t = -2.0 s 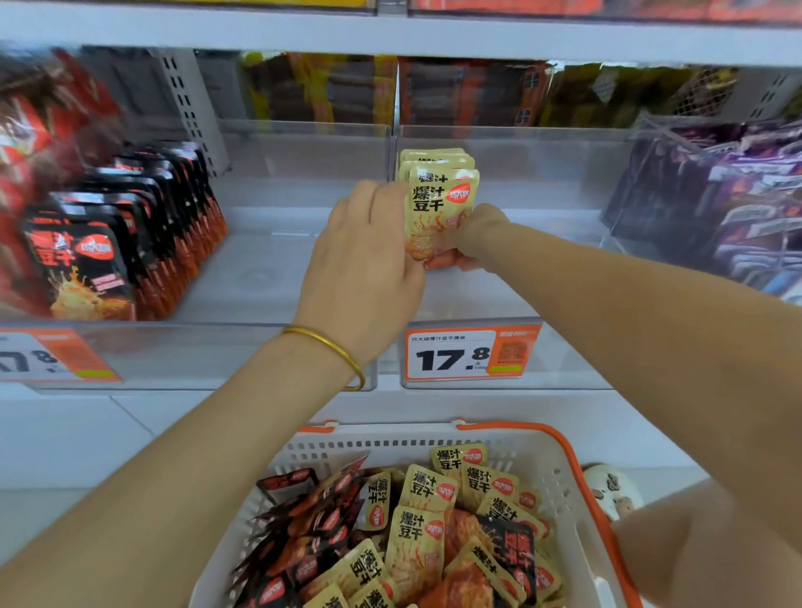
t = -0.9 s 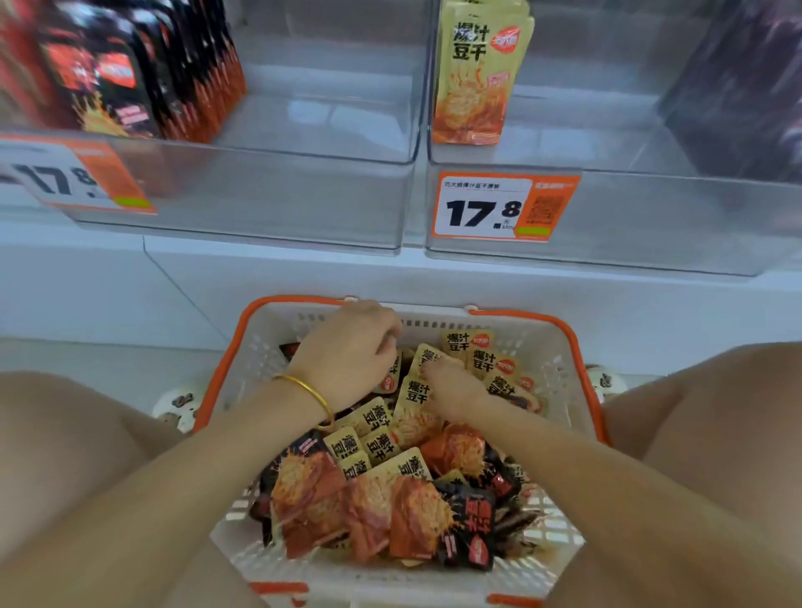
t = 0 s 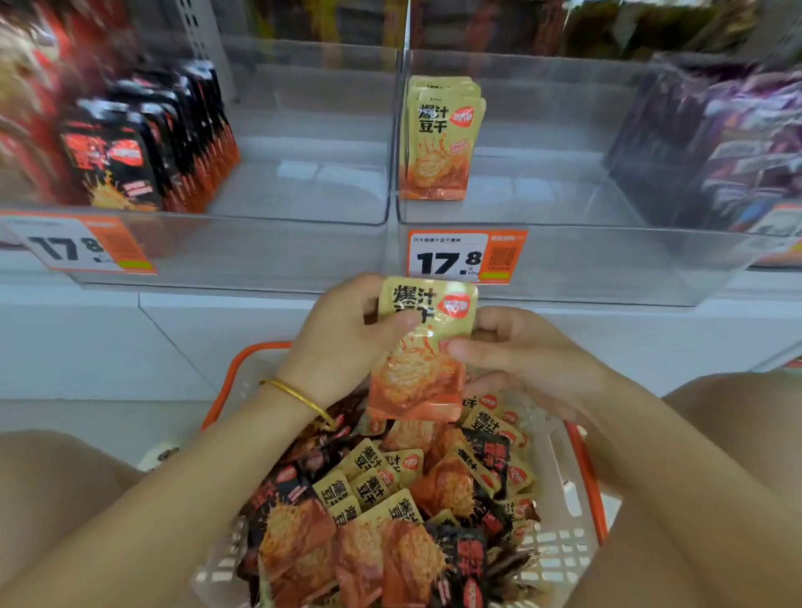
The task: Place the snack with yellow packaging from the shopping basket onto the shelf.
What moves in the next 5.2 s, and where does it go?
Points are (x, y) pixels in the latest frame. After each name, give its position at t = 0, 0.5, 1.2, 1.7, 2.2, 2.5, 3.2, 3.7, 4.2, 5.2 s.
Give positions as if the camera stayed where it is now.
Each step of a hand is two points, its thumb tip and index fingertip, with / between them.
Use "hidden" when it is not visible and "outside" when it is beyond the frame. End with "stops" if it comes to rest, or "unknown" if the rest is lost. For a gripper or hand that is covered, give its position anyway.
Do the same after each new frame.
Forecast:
yellow snack packet: (421, 349) (460, 157) (445, 147) (443, 204) (446, 218) (442, 157) (440, 149) (443, 149) (448, 129) (448, 129)
yellow snack packet: (474, 399) (474, 399) (474, 399) (474, 399) (474, 399) (474, 399) (474, 399) (474, 399) (474, 399) (451, 343)
left hand: (418, 314)/(419, 306) (440, 180)/(417, 124) (419, 184)/(412, 122) (403, 249)/(413, 203) (420, 177)/(415, 151) (430, 171)/(421, 151) (432, 175)/(421, 155) (435, 176)/(422, 158) (395, 375)/(398, 371) (446, 327)/(453, 311)
right hand: (448, 354)/(428, 336) (467, 176)/(467, 160) (450, 161)/(480, 152) (469, 162)/(481, 147) (464, 224)/(426, 214) (465, 211)/(441, 204) (432, 154)/(446, 163) (439, 156)/(455, 162) (461, 370)/(469, 381) (474, 344)/(450, 321)

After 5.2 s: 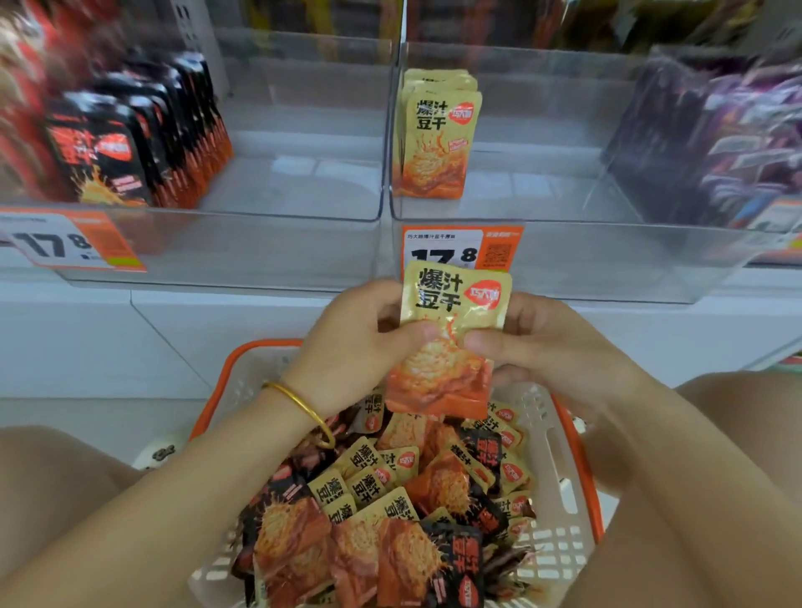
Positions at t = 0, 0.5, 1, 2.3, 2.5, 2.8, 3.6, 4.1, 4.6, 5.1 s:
yellow snack packet: (446, 341) (445, 165) (436, 156) (440, 160) (440, 160) (440, 160) hidden hidden hidden hidden
yellow snack packet: (491, 427) (491, 427) (491, 427) (491, 427) (452, 393) (449, 383) (447, 173) (440, 156) stops
left hand: (440, 325)/(448, 309) (440, 164)/(417, 103) (412, 176)/(410, 108) (399, 372)/(411, 361) (423, 384)/(423, 351) (449, 369)/(440, 372) (397, 165)/(402, 108) (399, 161)/(405, 93) (417, 276)/(444, 232) (384, 360)/(402, 350)
right hand: (468, 343)/(445, 318) (446, 186)/(448, 162) (437, 165)/(455, 166) (483, 409)/(475, 409) (460, 370)/(464, 373) (462, 339)/(463, 338) (443, 191)/(460, 182) (434, 173)/(456, 169) (487, 185)/(515, 181) (453, 390)/(458, 391)

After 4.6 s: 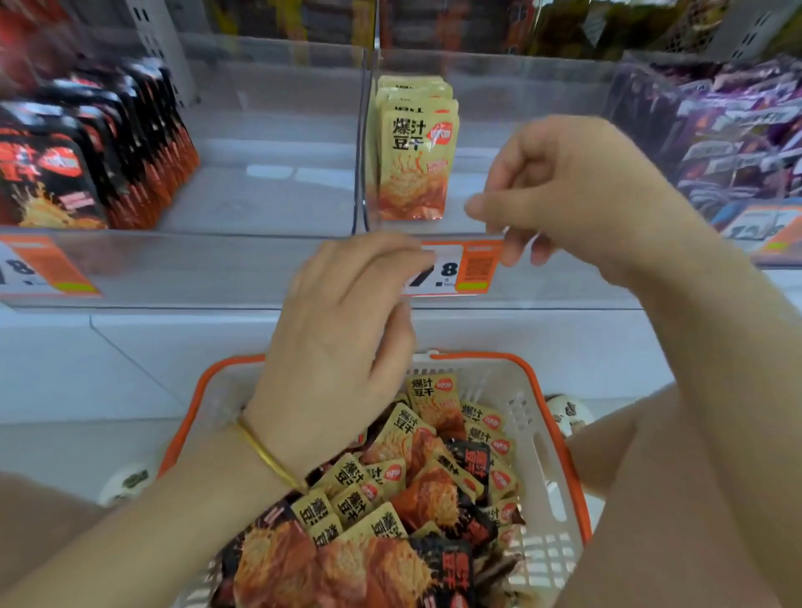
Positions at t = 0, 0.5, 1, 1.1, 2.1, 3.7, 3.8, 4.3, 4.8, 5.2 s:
yellow snack packet: (435, 400) (435, 401) (412, 392) (404, 395) (417, 169) (417, 170) (417, 170) (417, 170) (417, 170) hidden
yellow snack packet: (489, 443) (489, 443) (489, 443) (489, 443) (489, 443) (489, 443) (465, 437) (432, 485) (504, 106) (421, 167)
left hand: (395, 301)/(421, 251) (365, 381)/(384, 369) (402, 388)/(388, 349) (402, 382)/(392, 358) (385, 195)/(379, 147) (387, 407)/(400, 406) (390, 404)/(404, 404) (432, 395)/(423, 385) (418, 162)/(374, 113) (392, 197)/(378, 117)
right hand: (465, 200)/(495, 197) (439, 402)/(444, 402) (423, 390)/(422, 388) (417, 390)/(414, 385) (419, 177)/(442, 179) (486, 423)/(489, 425) (487, 412)/(486, 414) (454, 372)/(457, 365) (481, 146)/(487, 134) (423, 185)/(450, 194)

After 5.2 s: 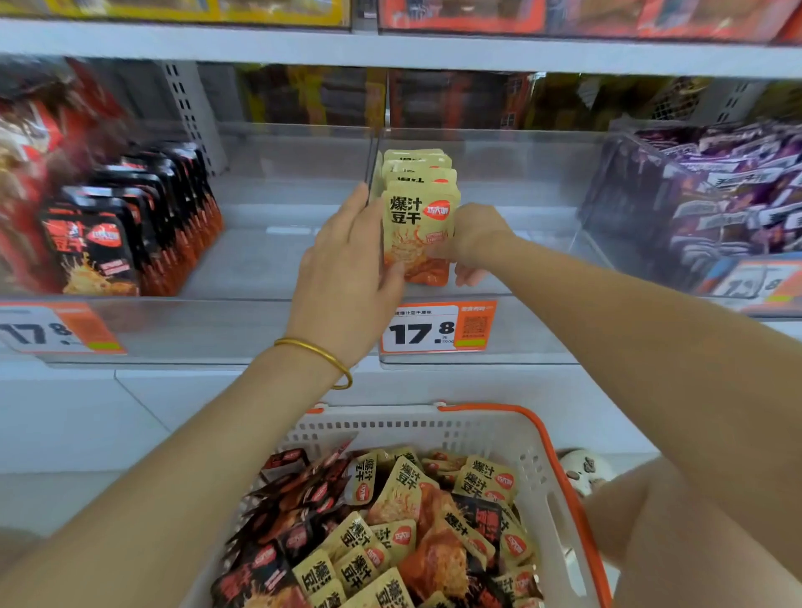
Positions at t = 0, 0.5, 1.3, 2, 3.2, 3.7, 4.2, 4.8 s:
yellow snack packet: (485, 481) (485, 481) (479, 483) (418, 473) (418, 242) stops
yellow snack packet: hidden hidden hidden (482, 485) (482, 485) (482, 485) (482, 485) (466, 474)
left hand: (392, 261)/(379, 193) (396, 261)/(379, 193) (388, 455)/(398, 434) (416, 458)/(408, 406) (388, 266)/(384, 193) (388, 268)/(377, 191) (401, 440)/(423, 406) (405, 448)/(413, 411)
right hand: (425, 245)/(450, 252) (430, 243)/(465, 254) (490, 466)/(492, 469) (434, 440)/(440, 451) (420, 246)/(439, 241) (420, 255)/(442, 250) (472, 445)/(472, 440) (469, 450)/(467, 449)

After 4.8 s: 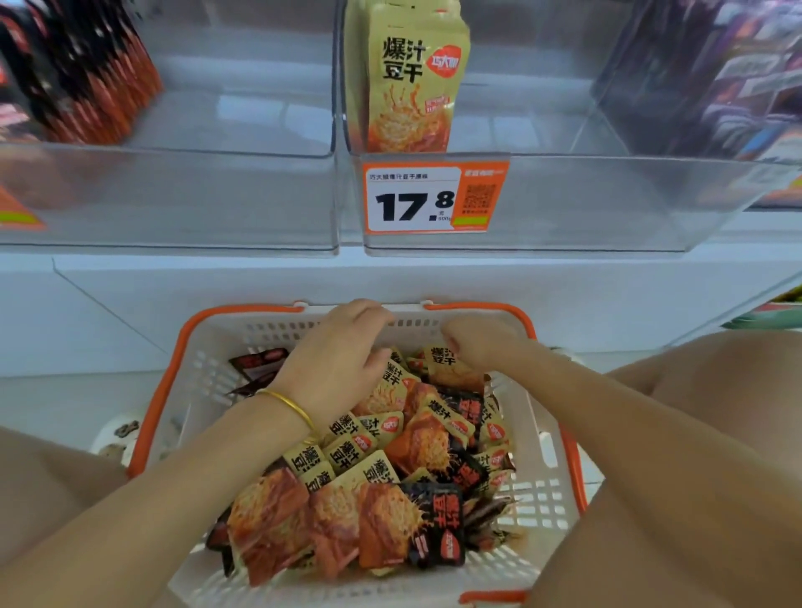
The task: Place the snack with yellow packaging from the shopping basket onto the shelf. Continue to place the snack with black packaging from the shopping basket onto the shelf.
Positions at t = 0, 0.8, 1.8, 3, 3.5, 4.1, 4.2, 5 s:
yellow snack packet: (452, 367) outside (411, 83) stops
black snack packet: hidden hidden hidden (417, 379) (161, 213) outside outside outside
left hand: (393, 339)/(401, 303) (383, 81)/(349, 46) (358, 128)/(352, 36) (389, 353)/(396, 312) (150, 201)/(132, 211) outside outside (16, 239)/(39, 235)
right hand: (456, 346)/(454, 345) (536, 20)/outside (461, 75)/(511, 60) (430, 346)/(426, 347) (197, 238)/(196, 206) (2, 123)/(3, 99) (1, 124)/outside (8, 108)/(24, 51)

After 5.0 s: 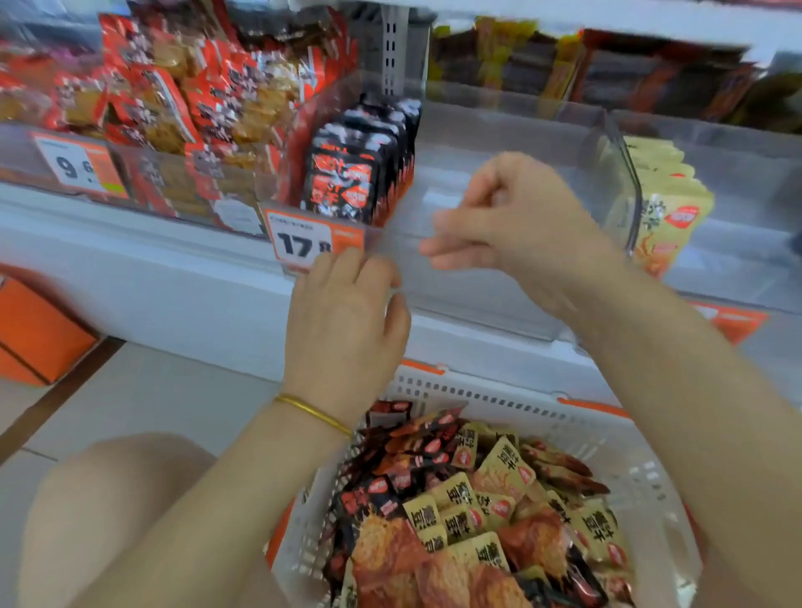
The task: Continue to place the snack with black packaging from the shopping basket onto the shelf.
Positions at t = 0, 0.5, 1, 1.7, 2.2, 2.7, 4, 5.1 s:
black snack packet: hidden (429, 452) (458, 458) (439, 158) (342, 200) (332, 195) (339, 200) hidden
black snack packet: hidden hidden hidden hidden (404, 441) (404, 441) (425, 449) (442, 237)
left hand: (393, 294)/(388, 291) (457, 378)/(451, 366) (439, 387)/(435, 366) (324, 160)/(322, 138) (297, 204)/(304, 191) (294, 207)/(303, 191) (405, 368)/(407, 367) (352, 203)/(354, 186)
right hand: (436, 221)/(474, 196) (442, 461)/(444, 445) (486, 433)/(486, 408) (444, 164)/(445, 149) (338, 211)/(361, 205) (337, 221)/(361, 211) (443, 450)/(434, 406) (452, 221)/(454, 203)

